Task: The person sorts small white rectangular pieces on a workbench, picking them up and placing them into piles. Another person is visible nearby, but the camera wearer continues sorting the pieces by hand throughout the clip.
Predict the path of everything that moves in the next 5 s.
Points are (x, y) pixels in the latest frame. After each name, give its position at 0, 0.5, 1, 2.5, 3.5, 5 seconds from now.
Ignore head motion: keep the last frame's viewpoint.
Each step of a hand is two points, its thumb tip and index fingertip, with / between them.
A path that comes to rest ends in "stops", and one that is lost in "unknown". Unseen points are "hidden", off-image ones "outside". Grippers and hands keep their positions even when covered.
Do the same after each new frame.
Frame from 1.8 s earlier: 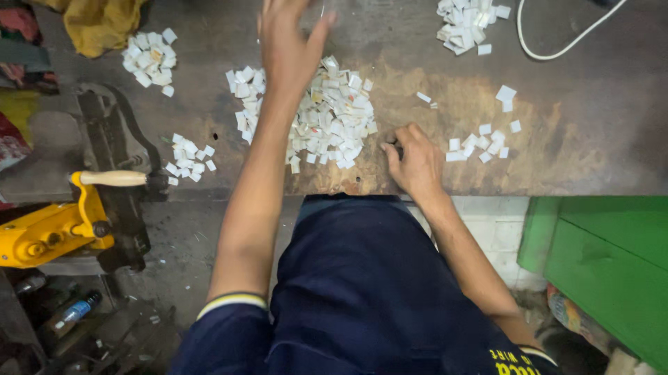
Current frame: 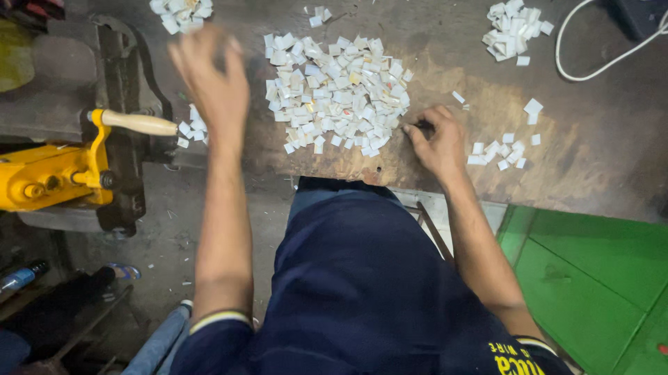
small white rectangular piece: hidden hidden (412, 117) (244, 12) hidden hidden
small white rectangular piece: hidden hidden hidden hidden (380, 86) (364, 104)
left hand: (233, 44)/(224, 31) (315, 77)/(316, 69) unknown
right hand: (407, 129)/(412, 121) (409, 111)/(408, 105) (417, 121)/(424, 118) (251, 13)/(256, 15) (386, 92)/(382, 85) (436, 57)/(356, 62)

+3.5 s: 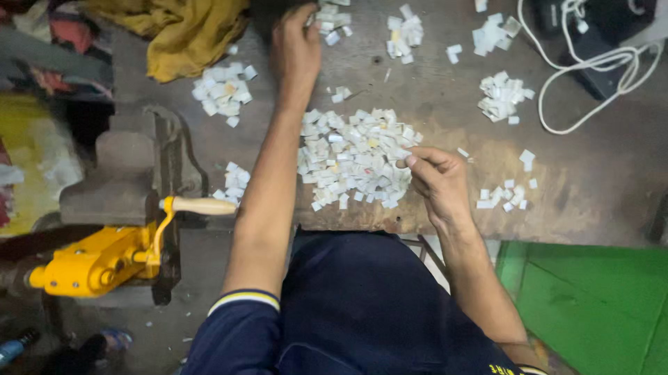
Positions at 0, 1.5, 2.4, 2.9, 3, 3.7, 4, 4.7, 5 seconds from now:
small white rectangular piece: (404, 155) (395, 173) hidden hidden hidden hidden hidden hidden hidden
small white rectangular piece: hidden hidden hidden hidden hidden hidden hidden (424, 206) (403, 214)
left hand: (320, 19)/outside (402, 204)/(388, 187) (396, 232)/(384, 208) (371, 246)/(364, 242) (377, 232)/(371, 226) (396, 216)/(396, 204) (399, 216)/(395, 209) (403, 219)/(398, 216) (404, 223)/(403, 217)
right hand: (410, 160)/(406, 154) (459, 139)/(382, 138) (422, 169)/(419, 160) (391, 210)/(393, 202) (392, 210)/(395, 204) (405, 207)/(405, 197) (413, 206)/(416, 202) (444, 201)/(419, 192) (413, 215)/(406, 205)

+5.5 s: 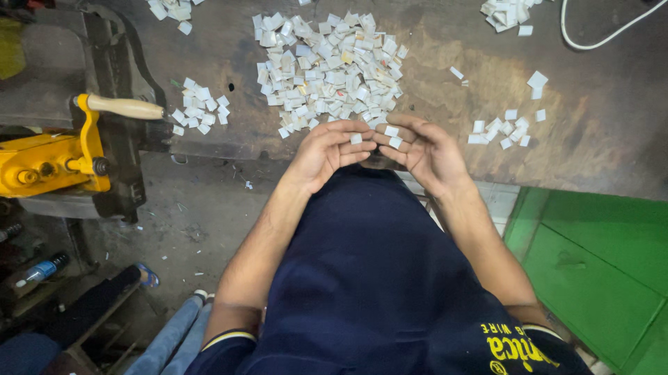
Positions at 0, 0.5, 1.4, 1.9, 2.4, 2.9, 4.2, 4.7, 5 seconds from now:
small white rectangular piece: (391, 131) (391, 122) (356, 138) (335, 150) (329, 142) hidden hidden (353, 98) (363, 93)
small white rectangular piece: (356, 139) (352, 134) (338, 138) (330, 140) (322, 133) (323, 131) hidden hidden (356, 98)
left hand: (346, 136)/(365, 128) (338, 134)/(360, 116) (325, 103)/(363, 118) (301, 103)/(352, 107) (272, 98)/(343, 80) (275, 95)/(345, 73) (255, 77)/(339, 51) (308, 92)/(353, 76) (349, 106)/(353, 92)
right hand: (417, 124)/(391, 119) (427, 128)/(391, 110) (444, 108)/(433, 96) (415, 116)/(408, 109) (396, 118)/(396, 108) (329, 140)/(329, 124) (342, 134)/(324, 116) (359, 97)/(358, 96) (373, 93)/(367, 96)

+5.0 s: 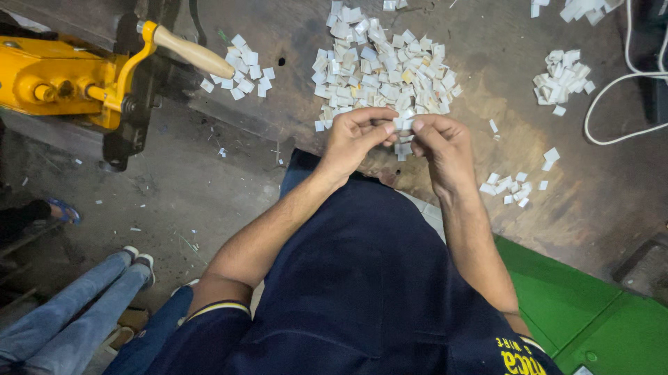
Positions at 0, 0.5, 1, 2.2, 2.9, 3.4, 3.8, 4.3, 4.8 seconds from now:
small white rectangular piece: hidden hidden hidden hidden hidden hidden (372, 147) (381, 152) (362, 158)
left hand: (390, 128)/(397, 116) (388, 124)/(391, 111) outside (262, 85)/(264, 72) (388, 160)/(389, 149) (391, 158)/(393, 150) (372, 148)/(380, 139) (363, 145)/(381, 140) (361, 140)/(373, 147)
right hand: (417, 124)/(410, 124) (424, 123)/(417, 124) (419, 121)/(414, 122) (419, 135)/(413, 132) (398, 163)/(411, 154) (407, 169)/(412, 156) (434, 162)/(436, 155) (421, 161)/(424, 158) (434, 152)/(431, 145)

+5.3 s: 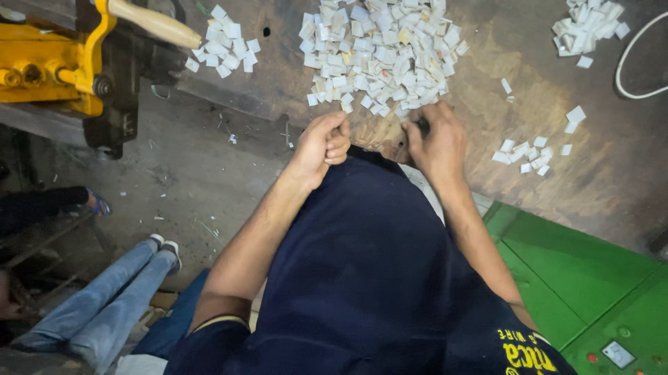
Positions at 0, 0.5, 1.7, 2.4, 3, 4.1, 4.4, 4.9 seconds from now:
small white rectangular piece: hidden hidden (357, 144) (355, 158) (352, 156) hidden hidden hidden
small white rectangular piece: hidden hidden (371, 133) (370, 150) (365, 148) hidden hidden hidden
small white rectangular piece: hidden hidden hidden hidden hidden (417, 117) (432, 126) (417, 130)
left hand: (340, 115)/(340, 133) (350, 112)/(348, 130) (364, 124)/(388, 121) (371, 144)/(388, 140) (366, 146)/(381, 136) (367, 132)/(366, 144) (385, 136)/(382, 139) (394, 130)/(398, 131)
right hand: (406, 125)/(417, 119) (428, 143)/(430, 123) (421, 126)/(422, 119) (431, 116)/(433, 105) (448, 115)/(456, 112) (420, 121)/(429, 115) (439, 128)/(440, 133) (426, 133)/(426, 135)

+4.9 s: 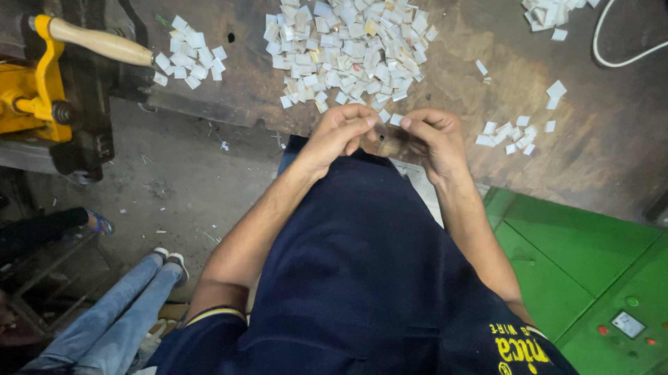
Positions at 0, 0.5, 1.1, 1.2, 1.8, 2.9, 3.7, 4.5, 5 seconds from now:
small white rectangular piece: (384, 116) (384, 116) (405, 121) (425, 116) hidden hidden hidden hidden hidden
left hand: (372, 122)/(378, 123) (346, 126)/(351, 125) (349, 117)/(353, 124) (350, 117)/(353, 124) (348, 118)/(351, 125) (317, 125)/(331, 112) (338, 131)/(355, 119) (316, 133)/(332, 118) (319, 130)/(336, 117)
right hand: (406, 122)/(406, 124) (421, 103)/(419, 98) (405, 123)/(412, 120) (415, 120)/(423, 117) (406, 103)/(408, 91) outside (424, 80)/(426, 79) unknown

